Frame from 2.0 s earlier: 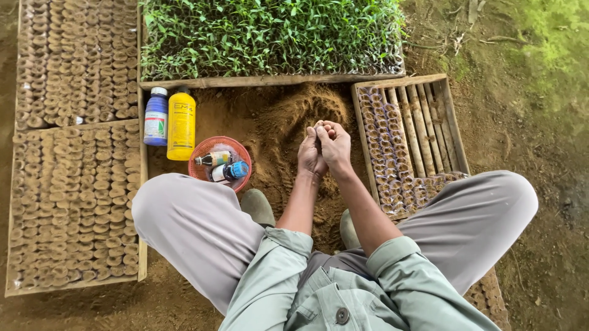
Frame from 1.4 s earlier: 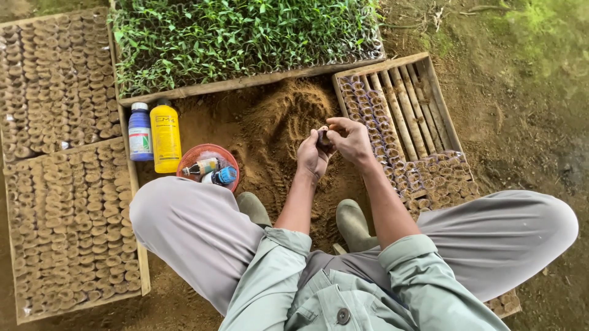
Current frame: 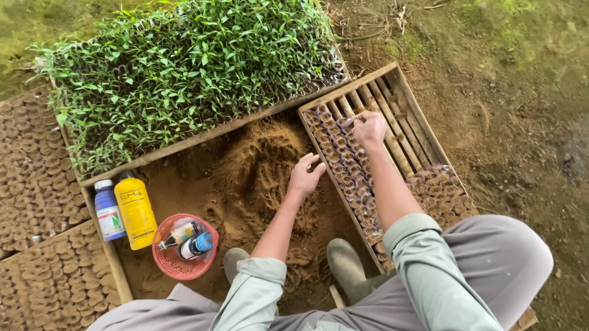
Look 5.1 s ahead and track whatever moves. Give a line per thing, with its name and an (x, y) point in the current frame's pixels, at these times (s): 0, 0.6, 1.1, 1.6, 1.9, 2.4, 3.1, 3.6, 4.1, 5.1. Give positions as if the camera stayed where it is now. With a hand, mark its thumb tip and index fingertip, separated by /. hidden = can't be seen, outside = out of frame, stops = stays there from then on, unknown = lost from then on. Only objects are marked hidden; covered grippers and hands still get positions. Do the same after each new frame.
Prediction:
small soil-filled plastic seedling bag: (350, 122) (339, 116) (334, 119) (333, 118) (335, 116) hidden hidden hidden hidden hidden
red plastic basket with small bottles: (185, 246) (185, 246) (185, 246) (185, 246) (185, 246) (185, 246) (185, 246) (185, 246) (185, 246) (175, 227)
left hand: (325, 166)/(318, 157) (308, 171)/(303, 163) (301, 181)/(296, 175) (295, 185)/(291, 179) (293, 188)/(289, 183) (270, 201)/(271, 199) (245, 200)/(251, 208) (251, 202)/(248, 208) (212, 220)/(212, 217) (192, 233)/(189, 232)
right hand: (355, 122)/(353, 120) (346, 113)/(340, 113) (338, 118)/(336, 117) (336, 119)/(327, 118) (335, 116)/(325, 113) (295, 156)/(288, 152) (258, 196)/(266, 201) (260, 197)/(264, 201) (236, 208)/(235, 208) (179, 204)/(183, 205)

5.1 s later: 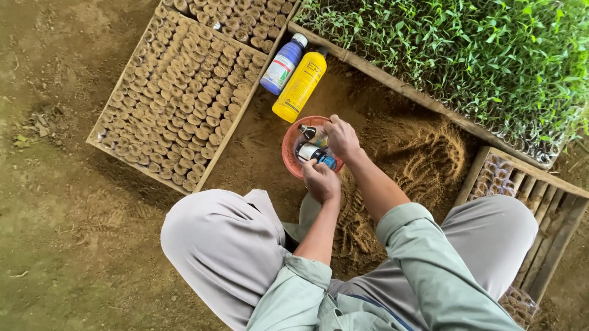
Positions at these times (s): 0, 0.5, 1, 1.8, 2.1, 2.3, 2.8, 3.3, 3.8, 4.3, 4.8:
small clear plastic seedling bag: hidden hidden (345, 182) (347, 171) (349, 171) (352, 171) (395, 185) (433, 204) (444, 215) (446, 216) (438, 217)
red plastic basket with small bottles: (312, 147) (335, 162) stops
left hand: (319, 166)/(317, 162) (317, 155)/(310, 153) (324, 168)/(323, 161) (338, 167)/(337, 161) (335, 166)/(335, 162) (344, 169)/(345, 165) (393, 181)/(391, 171) (421, 190)/(413, 184) (410, 194)/(408, 191) (432, 225)/(448, 211) (428, 218)/(428, 218)
right hand: (326, 131)/(327, 135) (344, 179)/(344, 178) (352, 177)/(354, 173) (359, 168)/(358, 169) (358, 168)/(359, 166) (352, 172)/(355, 170) (398, 194)/(396, 194) (431, 226)/(437, 218) (440, 223)/(440, 224) (439, 217)/(438, 223) (435, 222)/(436, 227)

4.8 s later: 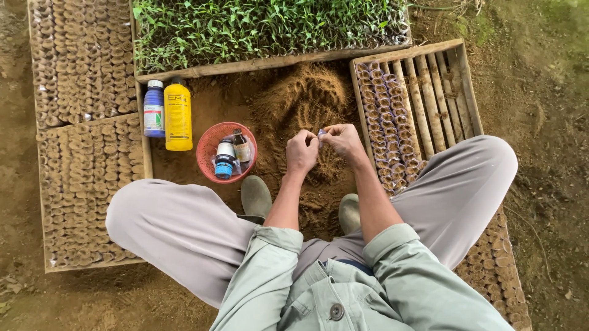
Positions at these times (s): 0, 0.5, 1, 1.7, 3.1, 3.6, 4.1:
small clear plastic seedling bag: (321, 135) (316, 136) (309, 135) (307, 137) stops
left hand: (317, 142)/(319, 142) (312, 140)/(314, 140) (311, 141)/(308, 133) (305, 142)/(306, 141) (303, 141)/(304, 142) stops
right hand: (319, 140)/(324, 144) (318, 142)/(320, 144) (314, 143)/(315, 146) (310, 143)/(314, 144) (312, 138)/(311, 136) (315, 165)/(315, 157) (317, 141)/(319, 137)

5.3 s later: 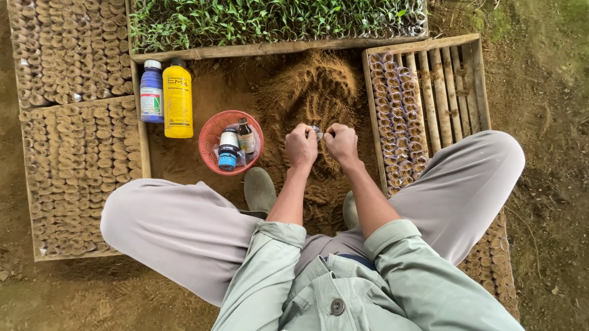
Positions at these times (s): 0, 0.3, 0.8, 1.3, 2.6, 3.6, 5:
left hand: (314, 133)/(315, 133) (311, 133)/(312, 133) (311, 131)/(311, 131) (316, 131)/(316, 132) (309, 129)/(310, 130) (316, 128)/(317, 128) (306, 124)/(310, 121)
right hand: (325, 137)/(323, 136) (319, 159)/(324, 149) (326, 127)/(329, 124) (326, 129)/(320, 123) (326, 149)/(324, 148) (329, 130)/(317, 122) (323, 130)/(316, 125)

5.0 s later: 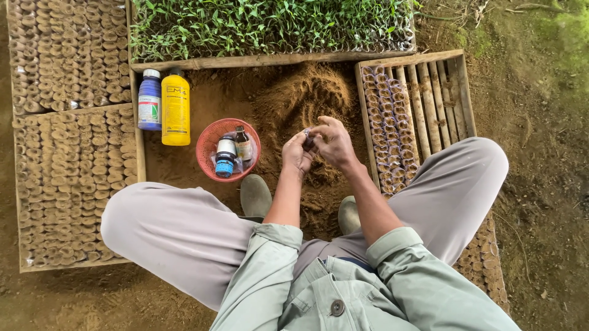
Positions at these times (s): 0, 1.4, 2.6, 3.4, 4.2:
right hand: (318, 138)/(312, 133) (321, 129)/(321, 125) (311, 136)/(313, 135) (318, 174)/(330, 161) (325, 127)/(326, 123)

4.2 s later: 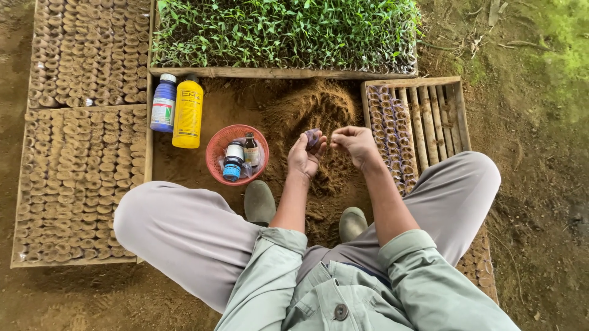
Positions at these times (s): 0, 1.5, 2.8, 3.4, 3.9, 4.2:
right hand: (333, 136)/(334, 133) (318, 143)/(316, 139) (317, 177)/(322, 164) (326, 166)/(325, 162) (326, 127)/(328, 122) (320, 132)/(316, 125)

